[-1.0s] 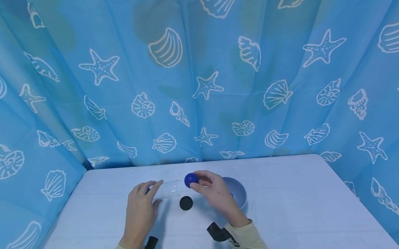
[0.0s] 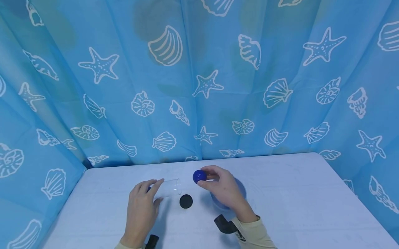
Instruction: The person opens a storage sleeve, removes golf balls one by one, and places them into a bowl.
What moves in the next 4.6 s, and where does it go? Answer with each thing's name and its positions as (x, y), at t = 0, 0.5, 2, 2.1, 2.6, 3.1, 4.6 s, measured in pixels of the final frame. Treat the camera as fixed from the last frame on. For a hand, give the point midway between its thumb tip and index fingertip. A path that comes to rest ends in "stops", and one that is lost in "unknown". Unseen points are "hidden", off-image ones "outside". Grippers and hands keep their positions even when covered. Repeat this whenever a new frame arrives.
blue golf ball: (199, 177) (206, 175) (223, 179) (223, 179) (224, 181) (222, 184) (221, 191)
right hand: (203, 172) (209, 170) (225, 175) (225, 175) (226, 177) (224, 180) (222, 188)

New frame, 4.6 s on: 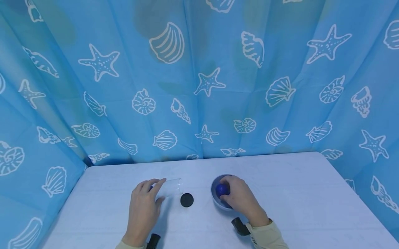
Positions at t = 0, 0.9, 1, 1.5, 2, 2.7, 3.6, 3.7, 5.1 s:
blue golf ball: (151, 188) (152, 188) (152, 188) (152, 188) (152, 188) (154, 189) (154, 190) (154, 190) (182, 190)
right hand: (223, 187) (221, 181) (221, 179) (216, 174) (204, 177) (193, 178) (189, 183) stops

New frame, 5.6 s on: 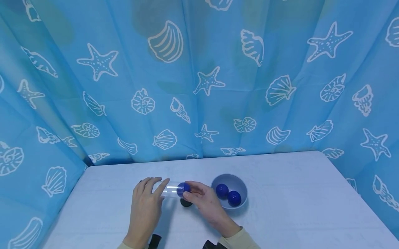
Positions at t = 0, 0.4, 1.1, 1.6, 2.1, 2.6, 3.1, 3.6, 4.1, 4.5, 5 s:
blue golf ball: (183, 190) (184, 189) (186, 187) (190, 184) (197, 180) (203, 177) (206, 177) (212, 175) (217, 175) (222, 175) (225, 177)
right hand: (189, 184) (189, 184) (192, 180) (195, 178) (200, 174) (207, 172) (209, 172) (215, 170) (220, 170) (224, 170) (227, 173)

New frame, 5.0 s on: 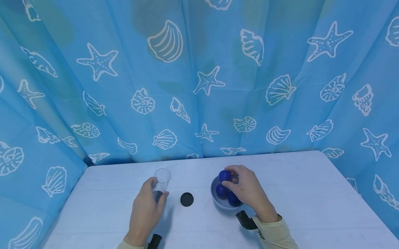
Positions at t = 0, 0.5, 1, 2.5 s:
right hand: (227, 173) (228, 175) (230, 178) (229, 181)

